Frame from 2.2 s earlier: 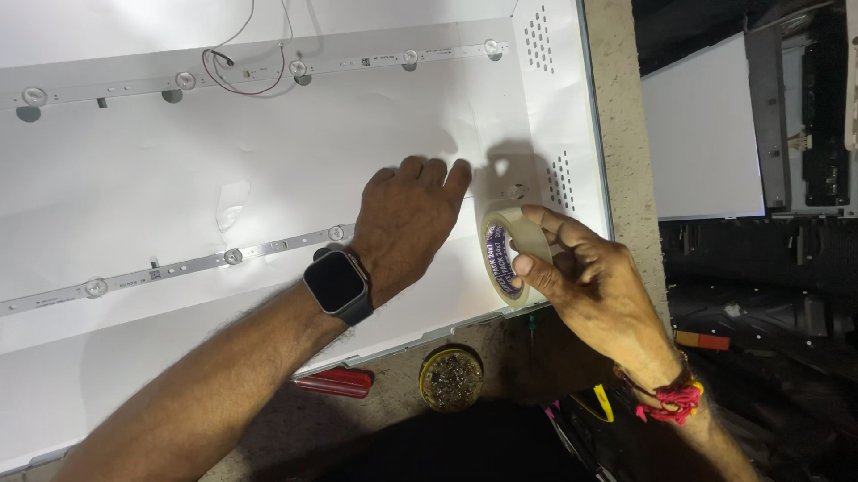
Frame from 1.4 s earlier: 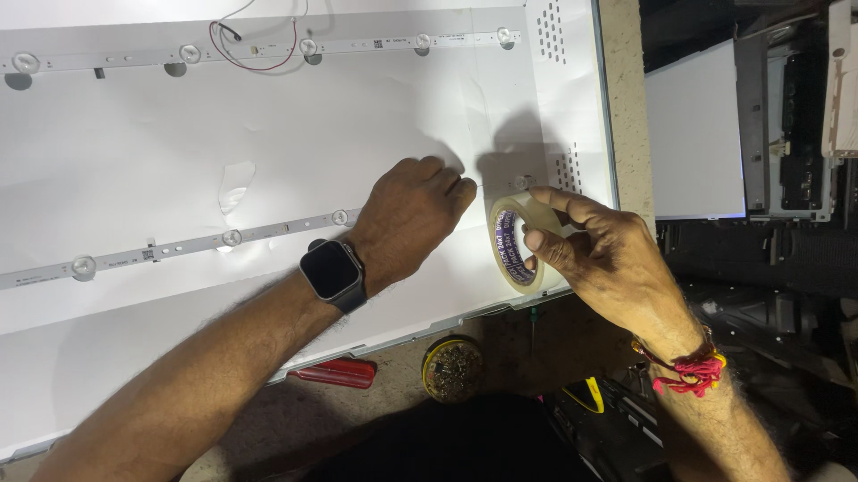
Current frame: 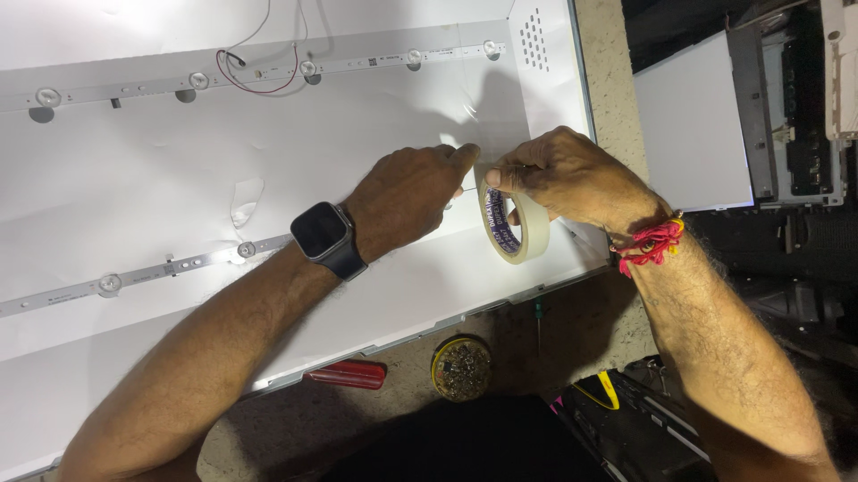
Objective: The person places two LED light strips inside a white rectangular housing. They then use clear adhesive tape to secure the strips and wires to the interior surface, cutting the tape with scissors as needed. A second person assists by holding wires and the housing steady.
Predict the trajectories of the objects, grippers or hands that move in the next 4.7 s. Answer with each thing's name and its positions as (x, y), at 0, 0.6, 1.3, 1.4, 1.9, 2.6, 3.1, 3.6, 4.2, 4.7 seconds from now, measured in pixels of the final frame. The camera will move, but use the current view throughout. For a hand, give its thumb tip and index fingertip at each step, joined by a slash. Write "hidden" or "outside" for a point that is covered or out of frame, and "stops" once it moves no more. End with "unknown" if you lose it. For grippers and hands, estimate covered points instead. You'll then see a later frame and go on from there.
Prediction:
roll of clear adhesive tape: (513, 214) (513, 216) (513, 219) (514, 219) (513, 214) (562, 297) (553, 286) (563, 267) (499, 192) (489, 157)
yellow soldering iron: (605, 380) (605, 380) (605, 380) (605, 380) (605, 380) (605, 380) (605, 380) (605, 380) (622, 378) (634, 377)
left hand: (444, 193)/(466, 152) (487, 189)/(475, 119) (464, 101)/(444, 43) (455, 78)/(442, 29) (475, 189)/(491, 155) (495, 180)/(484, 169) (502, 202)/(485, 161) (503, 170)/(490, 141) (517, 247)/(496, 123) (516, 172)/(448, 89)
right hand: (490, 180)/(501, 176) (492, 182)/(503, 177) (494, 186)/(505, 173) (493, 183)/(499, 174) (512, 173)/(512, 157) (565, 274)/(556, 246) (566, 270)/(557, 237) (587, 231)/(567, 205) (653, 324)/(645, 313) (666, 375)/(641, 364)

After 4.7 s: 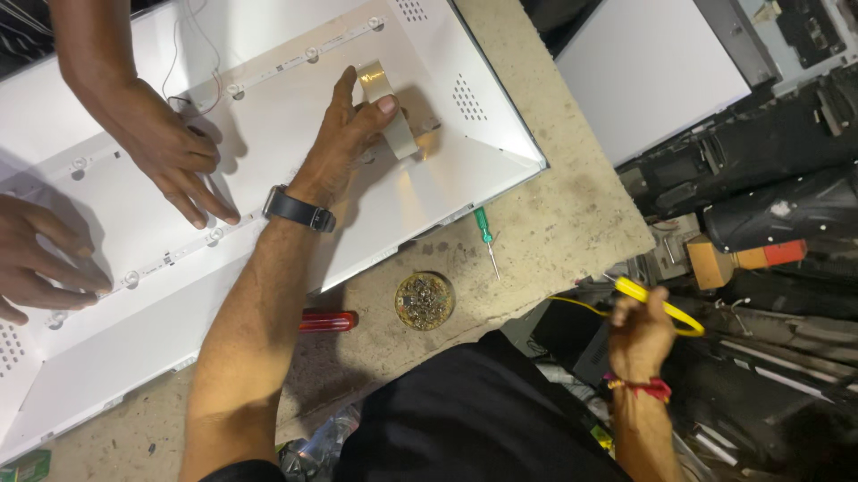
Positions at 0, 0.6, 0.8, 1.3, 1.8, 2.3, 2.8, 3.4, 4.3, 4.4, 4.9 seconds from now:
roll of clear adhesive tape: (387, 110) (397, 119) (401, 120) (379, 93) (412, 153) (347, 194) (436, 319) (287, 355) (121, 369) (87, 379) (126, 283)
yellow soldering iron: (634, 291) (572, 87) (518, 93) (572, 113) (753, 341) (635, 320) (570, 287) stops
left hand: (389, 105)/(347, 71) (396, 120)/(359, 70) (401, 124)/(361, 67) (363, 86)/(366, 58) (389, 151)/(425, 122) (381, 265)/(323, 125) (449, 347)/(430, 281) (269, 396)/(134, 428) (51, 373)/(65, 361) outside (53, 156)/(44, 169)
right hand: (667, 279)/(640, 277) (591, 61)/(576, 78) (526, 69)/(520, 87) (583, 87)/(573, 106) (779, 333)/(751, 344) (656, 320)/(632, 318) (579, 283)/(563, 273) (303, 426)/(298, 388) (165, 425)/(169, 385) (125, 420)/(136, 391) (93, 294)/(108, 256)

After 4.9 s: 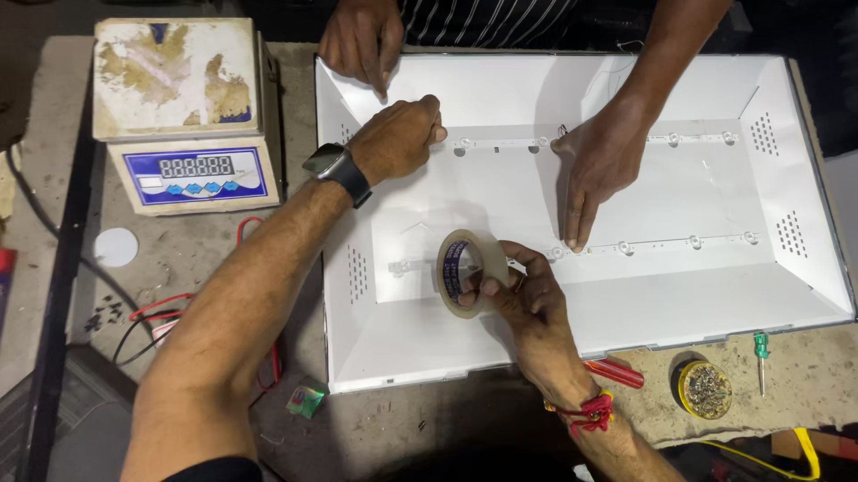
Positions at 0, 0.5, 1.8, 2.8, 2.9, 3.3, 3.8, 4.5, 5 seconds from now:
roll of clear adhesive tape: (471, 273) (471, 276) (462, 248) (460, 248) (459, 247) (459, 246) (462, 244) (473, 287) (478, 303)
left hand: (444, 131)/(426, 137) (439, 146)/(422, 152) (439, 134)/(426, 134) (435, 157)/(429, 146) (443, 152)/(425, 144) (442, 132)/(420, 132) (431, 177)/(431, 174) (472, 212)/(445, 215) (447, 203)/(439, 190)
right hand: (487, 281)/(495, 248) (489, 297)/(496, 257) (468, 280)/(476, 233) (463, 277)/(472, 230) (461, 276)/(470, 227) (463, 274)/(471, 226) (468, 270)/(484, 219) (483, 286)/(495, 246) (490, 296)/(498, 266)

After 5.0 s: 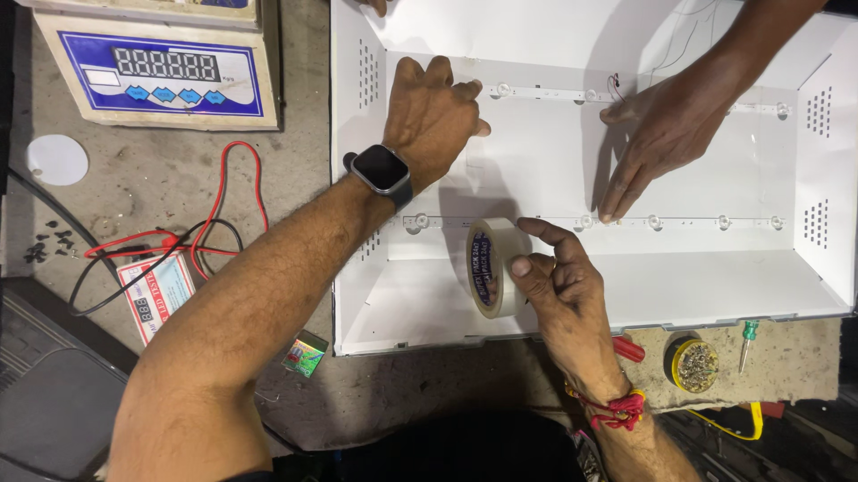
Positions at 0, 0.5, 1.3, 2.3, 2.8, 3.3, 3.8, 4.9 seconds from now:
roll of clear adhesive tape: (497, 266) (495, 255) (500, 285) (504, 275) (506, 251) (463, 201) (445, 197) (433, 198)
yellow soldering iron: (756, 411) (756, 411) (756, 411) (756, 411) (756, 411) (756, 411) (760, 400) outside
left hand: (466, 145)/(458, 129) (472, 196)/(454, 124) (480, 228)/(467, 107) (462, 251)/(467, 102) (509, 219)/(477, 104) (484, 253)/(423, 121) (456, 243)/(413, 125) (432, 242)/(409, 127)
right hand: (515, 262)/(522, 227) (510, 277)/(522, 237) (529, 290)/(529, 258) (535, 287)/(514, 274) (567, 207)/(521, 222) (709, 390)/(673, 375) (803, 411)/(766, 393) outside

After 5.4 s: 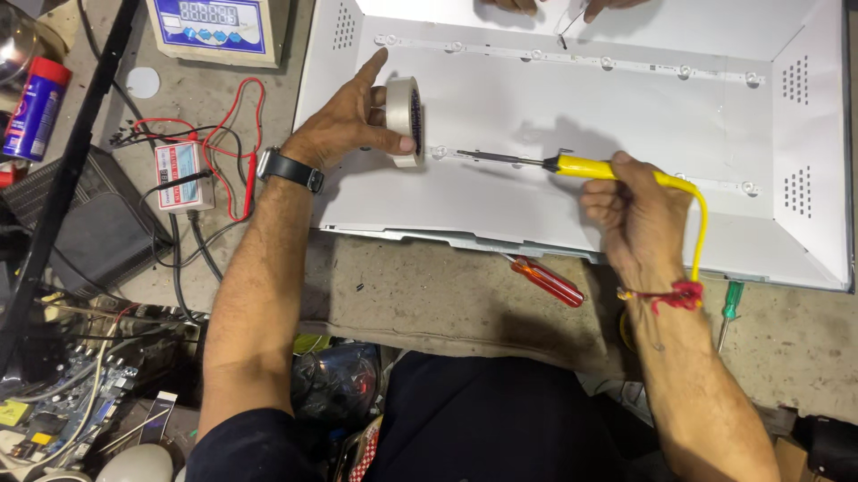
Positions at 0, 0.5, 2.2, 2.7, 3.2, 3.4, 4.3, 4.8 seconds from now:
roll of clear adhesive tape: (404, 122) (409, 128) hidden (466, 273) (675, 338) (706, 344) (697, 300) (694, 270)
yellow soldering iron: (579, 166) (518, 163) outside (767, 465) (764, 417) (774, 417) stops
right hand: (622, 162)/(614, 168) (548, 152)/(539, 159) outside (796, 480)/(785, 471) (755, 411)/(729, 395) (763, 424)/(733, 379) (668, 363)/(678, 341) (660, 333)/(665, 317)

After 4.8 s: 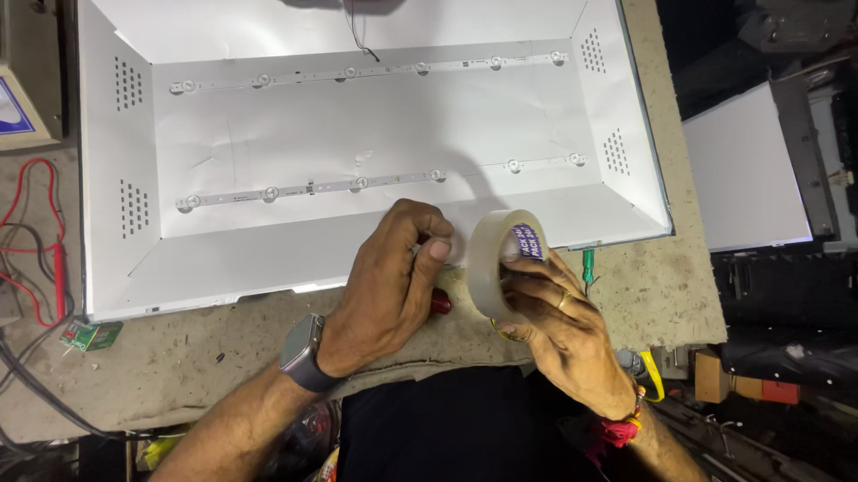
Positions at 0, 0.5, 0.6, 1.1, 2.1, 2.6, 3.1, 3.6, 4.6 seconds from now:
roll of clear adhesive tape: (508, 264) (514, 256) (515, 257) (520, 271) (524, 255) (509, 179) (484, 155) stops
left hand: (447, 247)/(445, 234) (467, 253)/(470, 243) (466, 257)/(470, 246) (468, 272)/(464, 262) (483, 247)/(465, 233) (486, 32)/(459, 25) (465, 60)/(451, 44) (461, 61)/(442, 30) (464, 148)/(469, 92)
right hand: (502, 328)/(502, 312) (503, 315)/(502, 296) (504, 316)/(499, 297) (523, 326)/(506, 308) (519, 313)/(520, 285) (520, 190)/(510, 192) (492, 154)/(480, 151) (493, 146)/(484, 149) (500, 138)/(485, 154)

